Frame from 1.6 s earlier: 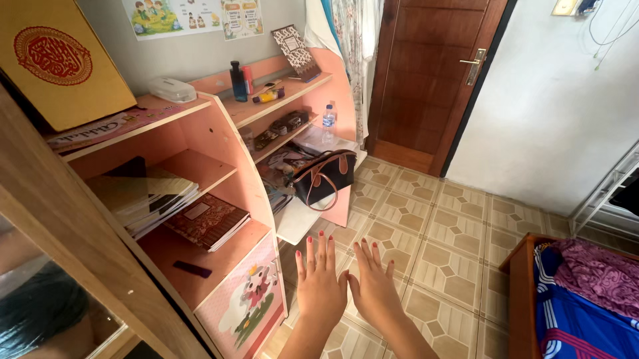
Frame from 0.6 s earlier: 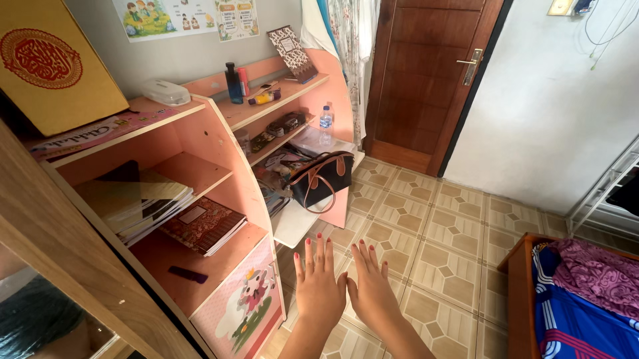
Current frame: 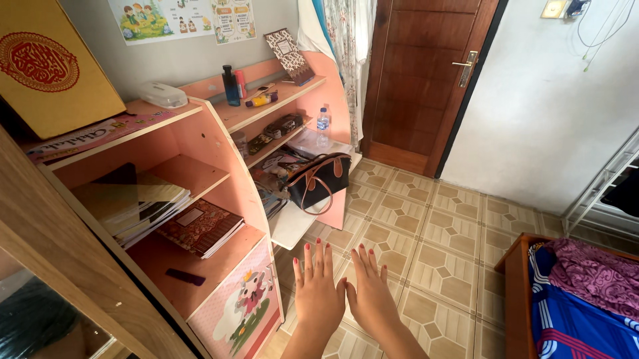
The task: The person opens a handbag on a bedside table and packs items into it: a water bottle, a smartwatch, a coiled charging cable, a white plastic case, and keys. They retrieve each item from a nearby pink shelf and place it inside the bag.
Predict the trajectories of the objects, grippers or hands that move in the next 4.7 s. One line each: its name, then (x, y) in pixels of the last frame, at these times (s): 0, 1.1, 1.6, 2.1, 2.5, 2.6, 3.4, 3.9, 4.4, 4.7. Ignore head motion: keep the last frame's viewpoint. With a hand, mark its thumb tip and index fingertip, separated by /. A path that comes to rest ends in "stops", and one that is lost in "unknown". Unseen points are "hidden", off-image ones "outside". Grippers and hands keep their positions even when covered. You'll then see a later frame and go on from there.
black handbag with brown handles: (318, 181) (318, 181) (318, 181) (318, 181) (318, 181) (318, 181) (323, 167) (324, 160) (318, 165) (311, 181)
left hand: (343, 278)/(325, 245) (353, 259)/(335, 228) (343, 230)/(331, 197) (332, 209)/(326, 182) (332, 184)/(321, 162) (327, 174)/(316, 153) (318, 168)/(312, 161) (317, 157)/(315, 155) (312, 160)/(309, 156) (305, 174)/(301, 170)
right hand: (348, 282)/(356, 251) (354, 261)/(363, 227) (347, 229)/(354, 198) (339, 207)/(346, 181) (340, 187)/(341, 165) (337, 179)/(337, 157) (326, 160)/(320, 148) (327, 150)/(325, 146) (322, 153)/(321, 148) (315, 169)/(312, 164)

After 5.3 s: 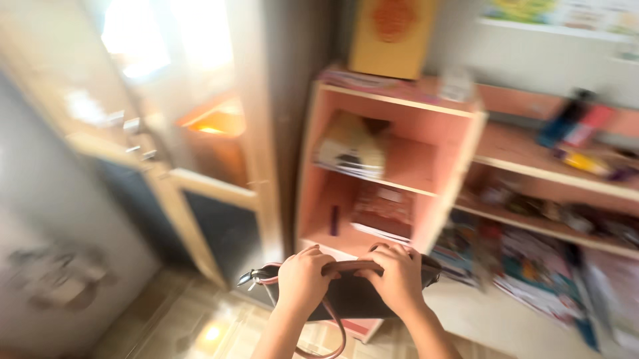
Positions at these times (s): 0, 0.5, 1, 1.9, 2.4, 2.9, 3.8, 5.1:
black handbag with brown handles: (347, 287) (179, 320) outside outside outside outside outside outside
left hand: (339, 274)/(332, 268) (137, 320)/(127, 318) outside outside outside outside outside outside
right hand: (358, 273)/(360, 261) (162, 307)/(160, 293) outside outside outside outside outside outside

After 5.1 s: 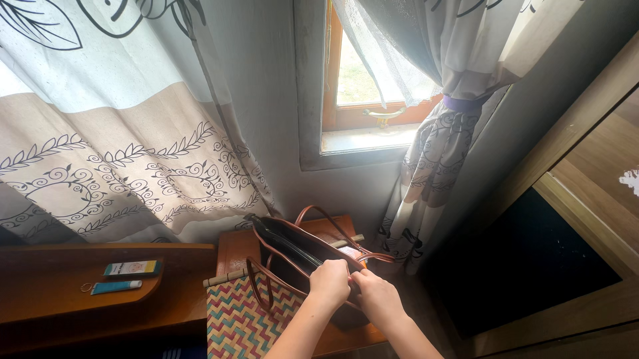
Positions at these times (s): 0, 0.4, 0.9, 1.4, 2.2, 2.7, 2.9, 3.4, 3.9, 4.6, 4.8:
black handbag with brown handles: (315, 267) (316, 268) (319, 270) (317, 269) (314, 270) (311, 271) (311, 270) (308, 269) (300, 272) (300, 266) (300, 266)
left hand: (348, 281)/(344, 278) (336, 270)/(338, 272) (325, 260)/(326, 263) (307, 253)/(310, 251) (306, 254)/(309, 256) (284, 240)/(288, 241) (280, 237)/(283, 238) (266, 229)/(269, 230) (269, 232)/(269, 233) (238, 218)/(237, 217) (239, 216)/(237, 214)
right hand: (361, 297)/(353, 282) (358, 292)/(357, 282) (357, 288)/(356, 280) (355, 286)/(353, 278) (329, 270)/(327, 266) (328, 269)/(327, 267) (329, 269)/(328, 266) (325, 270)/(322, 263) (310, 261)/(309, 256) (315, 260)/(316, 256) (315, 261)/(315, 256)

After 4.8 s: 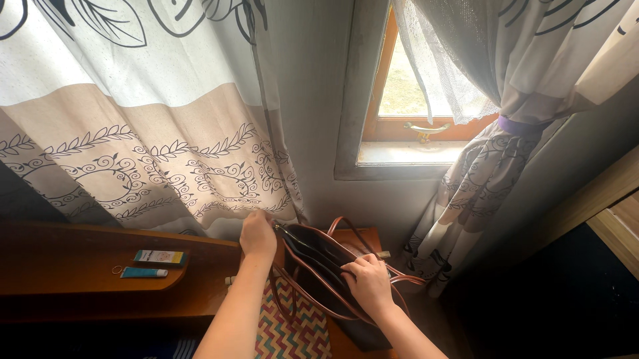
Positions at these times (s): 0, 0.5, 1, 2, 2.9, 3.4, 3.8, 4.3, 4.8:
black handbag with brown handles: (329, 279) (337, 283) (338, 283) (342, 283) (330, 280) (330, 280) hidden hidden hidden
left hand: (270, 219)/(268, 217) (333, 311)/(340, 280) (292, 310)/(303, 308) (312, 310)/(330, 297) (424, 307)/(430, 285) outside unknown
right hand: (343, 275)/(344, 269) (357, 284)/(359, 262) (381, 256)/(382, 248) (367, 272)/(370, 256) (435, 316)/(446, 293) outside unknown

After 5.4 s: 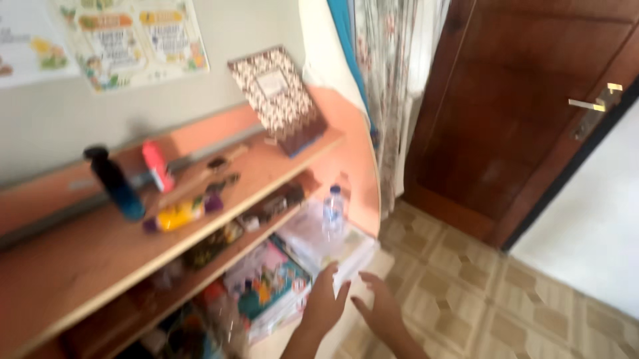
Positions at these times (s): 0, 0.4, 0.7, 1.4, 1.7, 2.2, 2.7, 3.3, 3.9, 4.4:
clear water bottle with blue cap: (333, 212) (333, 212) (333, 212) (334, 189) (341, 185) (341, 194) (279, 239) outside hidden hidden
left hand: (347, 282)/(335, 260) (327, 234)/(317, 220) (322, 216)/(309, 205) (330, 192)/(322, 186) (331, 183)/(330, 179) (332, 190)/(324, 186) (262, 246)/(252, 239) outside unknown
right hand: (352, 296)/(361, 270) (340, 248)/(353, 231) (328, 228)/(343, 214) (336, 201)/(340, 191) (348, 190)/(344, 187) (352, 188)/(339, 195) (285, 224)/(273, 235) outside unknown

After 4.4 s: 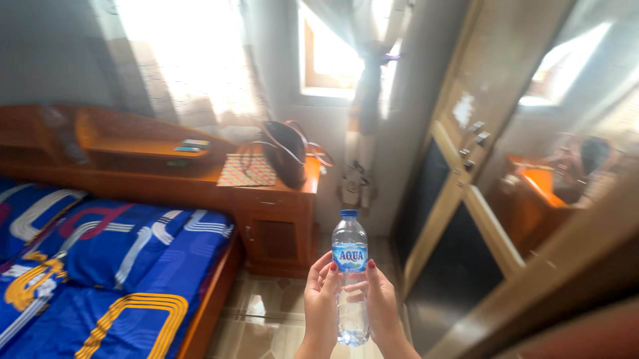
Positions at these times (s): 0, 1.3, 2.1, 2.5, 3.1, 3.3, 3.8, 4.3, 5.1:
clear water bottle with blue cap: (351, 276) (273, 157) (265, 118) (267, 111) (285, 110) (283, 117) (283, 122) (274, 137) (277, 154)
left hand: (333, 265)/(334, 253) (260, 148)/(263, 148) (255, 111)/(258, 112) (258, 105)/(262, 107) (277, 128)/(267, 117) (275, 136)/(269, 124) (262, 146)/(263, 141) (261, 142)/(263, 135) (266, 139)/(263, 132)
right hand: (372, 264)/(352, 267) (285, 147)/(277, 155) (276, 113)/(271, 120) (272, 110)/(272, 115) (284, 111)/(292, 113) (280, 121)/(290, 120) (281, 129)/(292, 126) (271, 144)/(283, 139) (281, 166)/(288, 161)

